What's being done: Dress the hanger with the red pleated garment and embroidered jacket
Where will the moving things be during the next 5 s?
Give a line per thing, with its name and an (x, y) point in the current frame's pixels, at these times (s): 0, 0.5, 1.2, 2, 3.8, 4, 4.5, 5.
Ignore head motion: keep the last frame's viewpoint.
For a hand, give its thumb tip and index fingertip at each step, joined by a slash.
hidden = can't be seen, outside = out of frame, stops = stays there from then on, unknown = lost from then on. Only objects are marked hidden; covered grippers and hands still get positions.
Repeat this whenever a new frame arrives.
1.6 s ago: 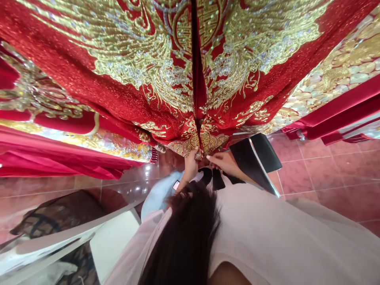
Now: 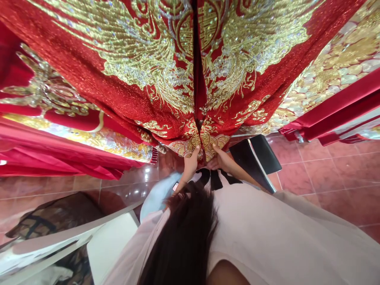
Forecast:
red jacket with gold embroidery: (198, 91) (202, 93) (201, 96) (199, 96) (200, 87) (200, 87) (200, 72) (197, 70)
left hand: (200, 146)/(195, 141) (199, 147)/(198, 147) (204, 149)/(200, 148) (203, 150)/(199, 150) (191, 123)/(189, 124) outside unknown
right hand: (207, 147)/(205, 157) (203, 148)/(208, 154) (210, 154)/(208, 153) (205, 154)/(207, 168) outside unknown

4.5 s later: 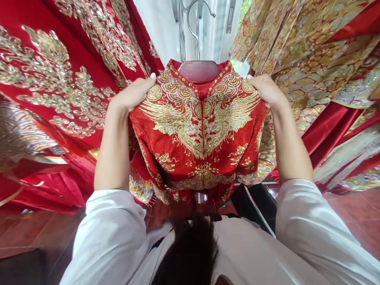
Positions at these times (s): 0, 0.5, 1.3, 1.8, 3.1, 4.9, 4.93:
red jacket with gold embroidery: (202, 135) (200, 134) (195, 134) (196, 136) (200, 133) (279, 167) (291, 168)
left hand: (150, 77)/(158, 97) (138, 79)/(150, 98) (133, 95)/(124, 111) (134, 92)/(136, 107) (146, 118)/(145, 111) unknown
right hand: (248, 75)/(247, 94) (203, 107)/(208, 102) (240, 121)/(260, 102) (203, 180)/(203, 184) (200, 178)/(200, 180) (309, 142)/(304, 149) (309, 142)/(304, 149)

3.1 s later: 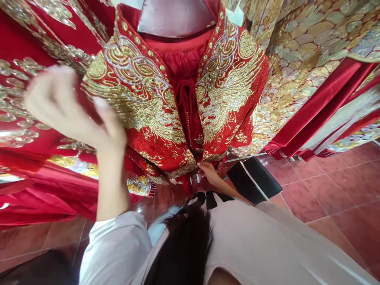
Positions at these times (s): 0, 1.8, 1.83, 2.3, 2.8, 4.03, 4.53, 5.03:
red jacket with gold embroidery: (190, 115) (276, 141) (288, 141) (267, 166) (252, 183) (258, 169) stops
red pleated skirt: (187, 95) (187, 95) (187, 95) (187, 95) (190, 114) (197, 133) (191, 127) (189, 116)
right hand: (196, 163)/(197, 165) (311, 111)/(305, 120) (311, 111)/(305, 120) unknown

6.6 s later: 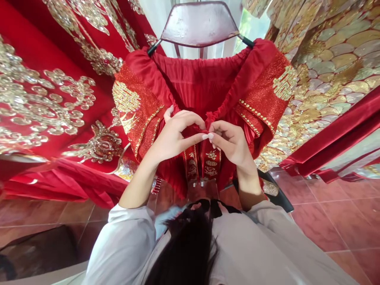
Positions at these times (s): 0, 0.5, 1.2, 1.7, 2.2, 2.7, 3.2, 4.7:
left hand: (205, 132)/(202, 131) (206, 136)/(208, 134) (211, 133)/(209, 137) (209, 135)/(209, 134) (204, 128)/(211, 126) (204, 131)/(210, 114) (212, 159)/(224, 155) (201, 141)/(195, 147)
right hand: (206, 135)/(209, 140) (213, 163)/(224, 163) (231, 145)/(240, 148) (227, 142)/(224, 143) (236, 163)/(233, 171) (203, 133)/(201, 136) (201, 134)/(202, 145) (206, 141)/(205, 148)

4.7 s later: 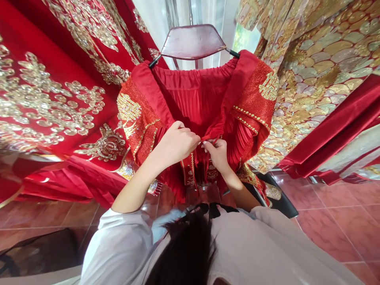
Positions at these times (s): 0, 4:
red pleated skirt: (199, 131) (198, 148)
left hand: (198, 140)/(193, 147) (194, 82)/(189, 90)
right hand: (203, 141)/(202, 148) (277, 71)/(255, 92)

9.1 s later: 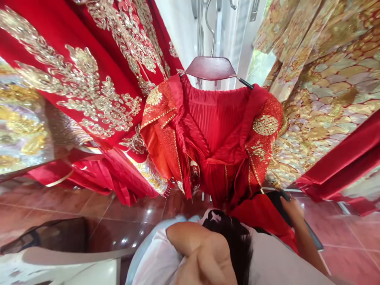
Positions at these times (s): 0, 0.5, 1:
red pleated skirt: (208, 142) (208, 142) (216, 142)
right hand: (278, 185)/(280, 184) (269, 116)/(289, 91) (270, 68)/(282, 81)

